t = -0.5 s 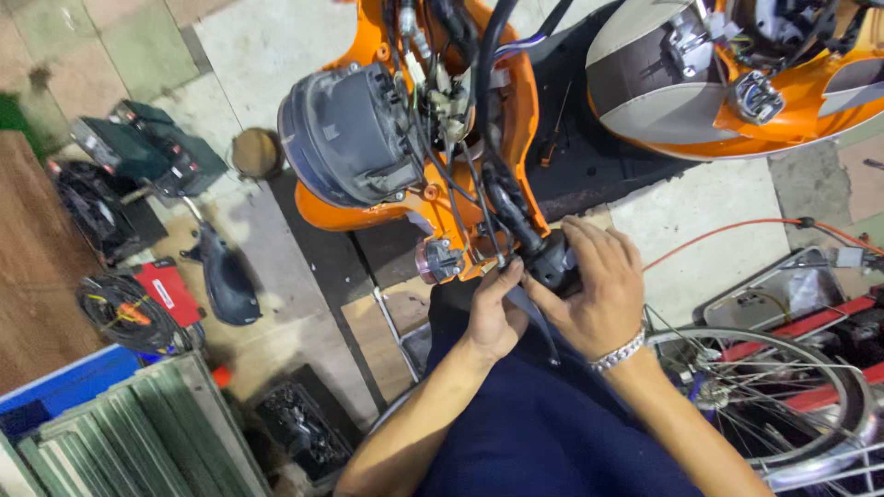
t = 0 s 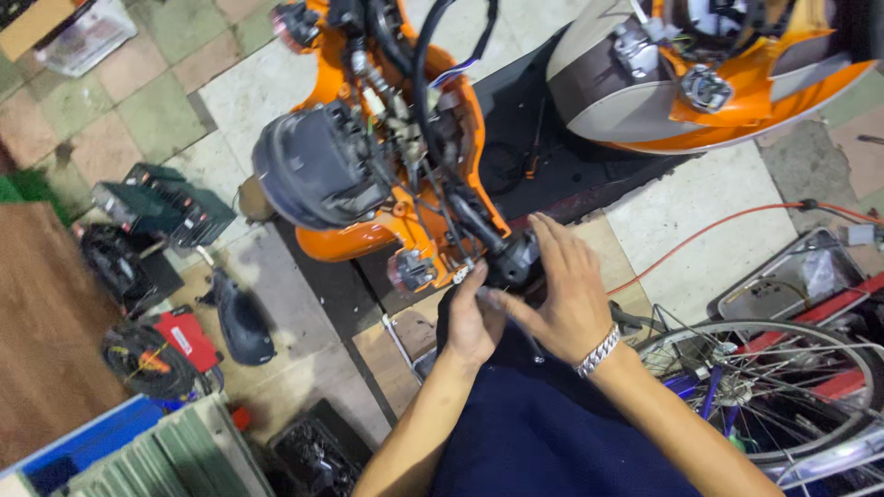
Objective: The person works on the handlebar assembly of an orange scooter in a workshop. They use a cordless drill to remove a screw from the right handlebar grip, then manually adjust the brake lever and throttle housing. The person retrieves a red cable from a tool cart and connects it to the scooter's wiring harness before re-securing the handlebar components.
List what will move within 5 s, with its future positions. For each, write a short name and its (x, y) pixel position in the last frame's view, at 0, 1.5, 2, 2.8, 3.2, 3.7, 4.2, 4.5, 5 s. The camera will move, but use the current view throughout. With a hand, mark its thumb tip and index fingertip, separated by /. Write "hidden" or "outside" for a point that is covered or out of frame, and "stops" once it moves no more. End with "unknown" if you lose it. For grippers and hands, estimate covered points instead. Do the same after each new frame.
grey and red cordless drill: hidden outside outside outside (832, 231) (679, 418) outside outside outside
small metal screw: hidden hidden hidden (734, 114) (638, 250) (418, 283) (394, 314) (349, 309) (358, 287)
left hand: (478, 264)/(495, 257) (691, 96)/(684, 88) (668, 108)/(660, 105) (739, 116)/(722, 103) (644, 264)/(649, 250) (424, 290)/(435, 276) (381, 292)/(396, 300) (343, 278)/(356, 297) (358, 262)/(377, 273)
right hand: (495, 295)/(536, 213) (862, 24)/outside (828, 7)/outside outside (755, 270)/(731, 210) (576, 415)/(575, 393) (413, 464)/(426, 445) (355, 483)/(377, 467) (330, 422)/(356, 422)

